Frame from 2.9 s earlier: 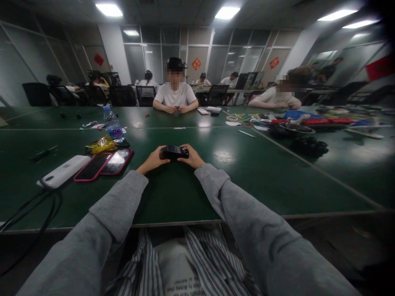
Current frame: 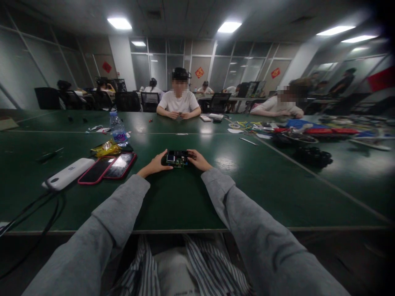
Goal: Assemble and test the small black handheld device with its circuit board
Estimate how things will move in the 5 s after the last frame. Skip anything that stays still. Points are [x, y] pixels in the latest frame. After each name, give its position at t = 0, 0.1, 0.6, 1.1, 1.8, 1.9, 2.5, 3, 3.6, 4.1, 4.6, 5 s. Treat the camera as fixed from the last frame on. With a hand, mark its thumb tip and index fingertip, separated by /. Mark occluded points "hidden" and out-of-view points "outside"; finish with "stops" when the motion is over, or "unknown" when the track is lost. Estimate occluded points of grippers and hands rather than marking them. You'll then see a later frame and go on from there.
black device cover shell: [181, 154] [181, 155] [184, 157] [185, 157] [188, 155] [189, 153] [178, 154] [178, 159] stops
left hand: [172, 168]/[169, 150] [172, 168]/[168, 150] [172, 167]/[169, 150] [172, 167]/[173, 154] [171, 168]/[172, 154] [171, 168]/[172, 154] [171, 168]/[171, 155] [171, 169]/[171, 156] [173, 166]/[173, 155] [173, 168]/[174, 157] [171, 155]/[174, 153] [170, 154]/[174, 157]
right hand: [187, 159]/[186, 150] [187, 158]/[186, 151] [183, 167]/[183, 149] [183, 166]/[184, 152] [191, 162]/[192, 153] [193, 158]/[194, 150] [183, 162]/[183, 152] [183, 167]/[182, 156] [183, 168]/[181, 156] [181, 163]/[181, 156] [183, 158]/[185, 153] [182, 158]/[183, 155]

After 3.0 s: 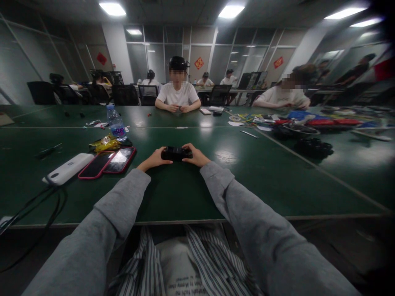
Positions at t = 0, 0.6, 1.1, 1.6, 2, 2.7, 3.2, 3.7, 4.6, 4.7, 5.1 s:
black device cover shell: [178, 152] [177, 153] [176, 153] [178, 150] [177, 152] [177, 150] [178, 150] [178, 150] [189, 146] [189, 146] [190, 141]
left hand: [171, 163]/[170, 149] [173, 160]/[173, 149] [173, 162]/[174, 151] [171, 149]/[173, 146] [170, 148]/[174, 150] [169, 145]/[173, 151] [168, 146]/[173, 152] stops
right hand: [183, 160]/[182, 149] [183, 162]/[181, 150] [181, 156]/[181, 150] [183, 151]/[184, 147] [181, 151]/[183, 148] [178, 159]/[179, 146] [179, 158]/[180, 148] [179, 158]/[180, 148] [190, 151]/[194, 143] [190, 151]/[194, 143] [190, 147]/[194, 140]

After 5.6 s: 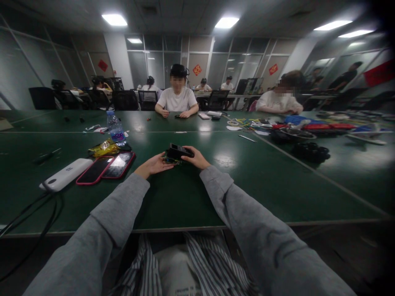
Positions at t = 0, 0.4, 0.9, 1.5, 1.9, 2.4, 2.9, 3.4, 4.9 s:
black device cover shell: [180, 151] [178, 156] [177, 155] [177, 155] [177, 155] [177, 155] [177, 156] [178, 155] [190, 151]
right hand: [182, 158]/[182, 148] [179, 165]/[179, 153] [179, 164]/[179, 152] [179, 164]/[179, 153] [179, 164]/[179, 153] [178, 164]/[179, 151] [178, 163]/[179, 152] [178, 163]/[180, 153] [191, 155]/[195, 148]

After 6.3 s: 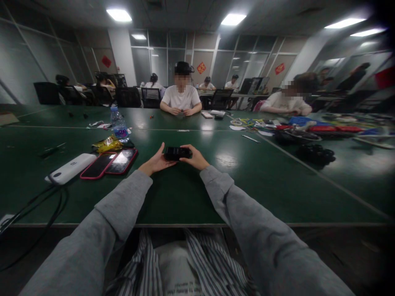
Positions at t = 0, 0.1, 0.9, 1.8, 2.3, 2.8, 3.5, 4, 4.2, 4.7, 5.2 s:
left hand: [165, 144]/[175, 152] [169, 147]/[175, 151] [172, 150]/[175, 151] stops
right hand: [180, 160]/[181, 148] [180, 161]/[181, 149] [180, 162]/[183, 150] [188, 149]/[187, 149] [188, 149]/[186, 150] [181, 162]/[182, 150] [182, 162]/[183, 150] [188, 150]/[187, 147] [189, 150]/[188, 147] [189, 150]/[188, 148] [182, 161]/[184, 149]

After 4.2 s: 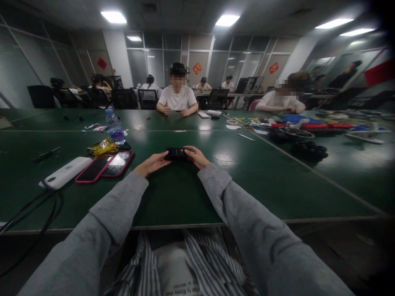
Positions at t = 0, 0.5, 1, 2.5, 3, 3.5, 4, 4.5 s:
black device cover shell: [176, 153] [176, 153] [176, 154] [187, 149] [187, 150] [178, 150] [176, 155] [176, 156]
left hand: [168, 153]/[170, 153] [168, 153]/[169, 154] [167, 151]/[168, 154] [170, 163]/[166, 159] unknown
right hand: [185, 151]/[184, 148] [185, 151]/[185, 149] [178, 162]/[180, 150] [189, 155]/[191, 146] [188, 154]/[192, 146] [181, 155]/[182, 145] [180, 163]/[180, 152] [180, 165]/[180, 153]

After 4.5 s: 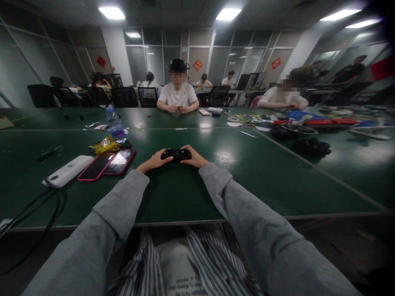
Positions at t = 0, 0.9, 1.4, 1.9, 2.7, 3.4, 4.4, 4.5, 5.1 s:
right hand: [182, 163]/[181, 150] [178, 165]/[179, 152] [180, 156]/[180, 151] [181, 155]/[181, 150] [185, 147]/[183, 148] [185, 147]/[184, 148] [180, 158]/[181, 148] [180, 158]/[182, 147] [182, 156]/[183, 146]

